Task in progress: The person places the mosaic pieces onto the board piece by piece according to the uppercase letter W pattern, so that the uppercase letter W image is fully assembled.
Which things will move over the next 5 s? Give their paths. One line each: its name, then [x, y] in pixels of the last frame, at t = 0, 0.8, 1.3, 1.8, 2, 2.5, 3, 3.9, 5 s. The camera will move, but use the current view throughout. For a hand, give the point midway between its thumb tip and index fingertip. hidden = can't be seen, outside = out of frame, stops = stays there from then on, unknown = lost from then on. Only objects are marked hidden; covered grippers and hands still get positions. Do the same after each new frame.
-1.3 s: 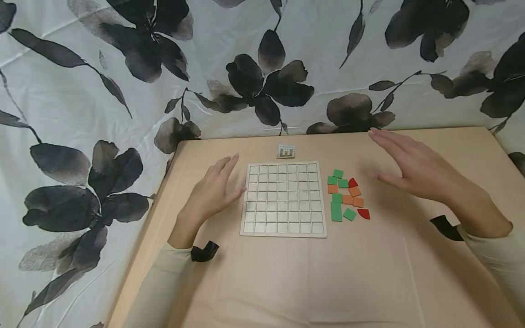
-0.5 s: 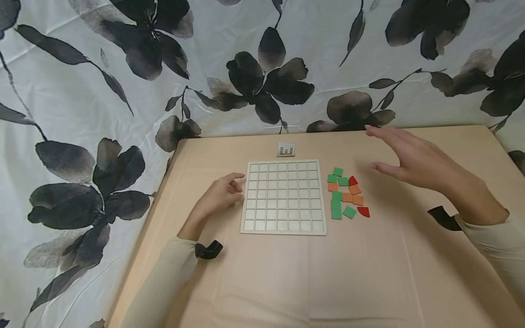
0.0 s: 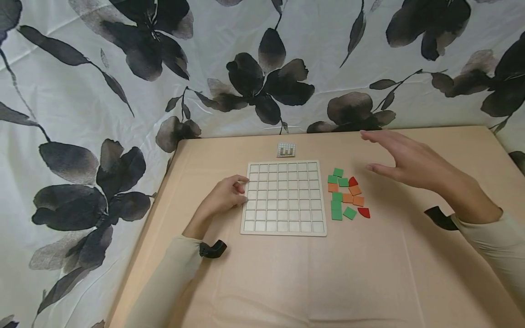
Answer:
right hand: [365, 152] [358, 156] [355, 161] [350, 167] [346, 168] [341, 172] [338, 173] [339, 173] [343, 172]

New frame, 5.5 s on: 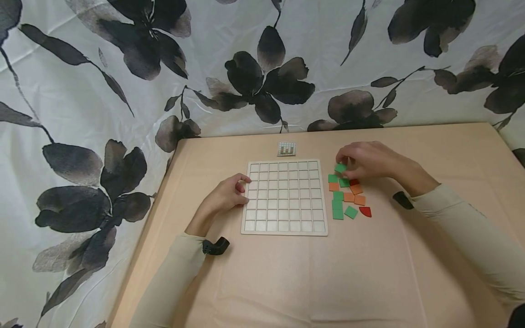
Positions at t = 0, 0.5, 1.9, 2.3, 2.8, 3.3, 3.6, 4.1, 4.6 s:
green square mosaic tile: [340, 169] [334, 169] [313, 178] [309, 180] [306, 182] stops
right hand: [340, 170] [335, 171] [312, 180] [307, 180] [306, 181] [303, 183] [302, 184] [302, 184] [310, 182]

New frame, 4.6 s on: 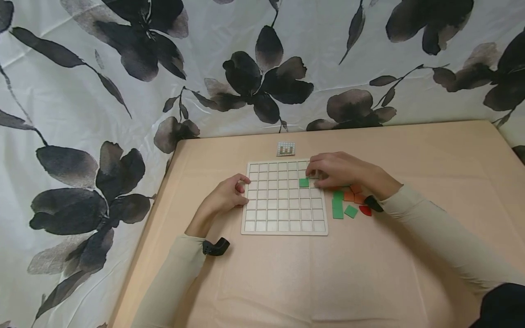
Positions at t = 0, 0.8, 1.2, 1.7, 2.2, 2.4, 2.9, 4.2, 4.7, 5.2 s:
right hand: [310, 181] [329, 185] [333, 187] [335, 189] [334, 189] [334, 189] [335, 189] [338, 184] [337, 183] [333, 184]

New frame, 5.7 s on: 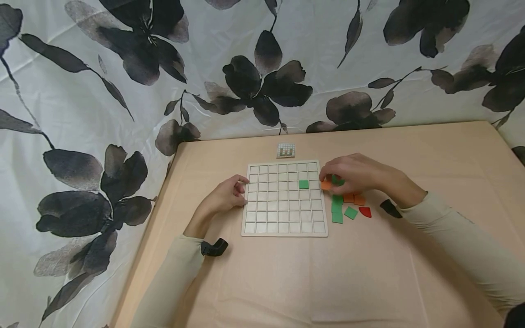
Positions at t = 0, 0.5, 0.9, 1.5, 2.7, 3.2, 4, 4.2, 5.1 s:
orange square mosaic tile: [326, 185] [320, 188] [315, 190] [309, 192] [305, 195] stops
right hand: [326, 187] [319, 189] [315, 191] [310, 193] [306, 194] [306, 193] [325, 186] [328, 186] [340, 195]

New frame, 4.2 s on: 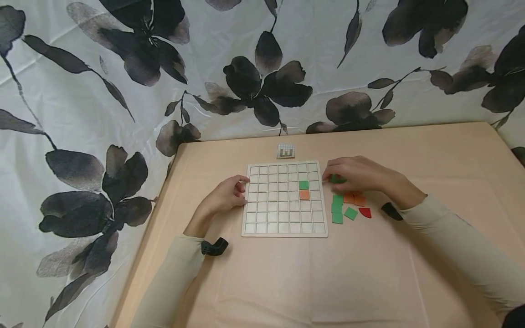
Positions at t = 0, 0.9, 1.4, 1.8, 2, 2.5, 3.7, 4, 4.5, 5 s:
green square mosaic tile: [338, 200] [338, 200] [338, 200] [337, 199] [337, 199] [337, 199] [335, 194] [333, 194] [328, 194] [322, 196]
right hand: [328, 186] [340, 195] [339, 199] [339, 200] [339, 200] [339, 200] [335, 196] [334, 195] [327, 196] [322, 197]

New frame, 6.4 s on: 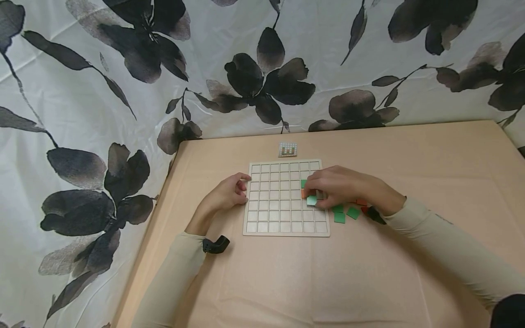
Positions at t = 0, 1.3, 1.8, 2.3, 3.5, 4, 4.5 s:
right hand: [311, 202] [308, 204] [310, 203] [320, 203] [343, 203] [352, 205] [359, 209]

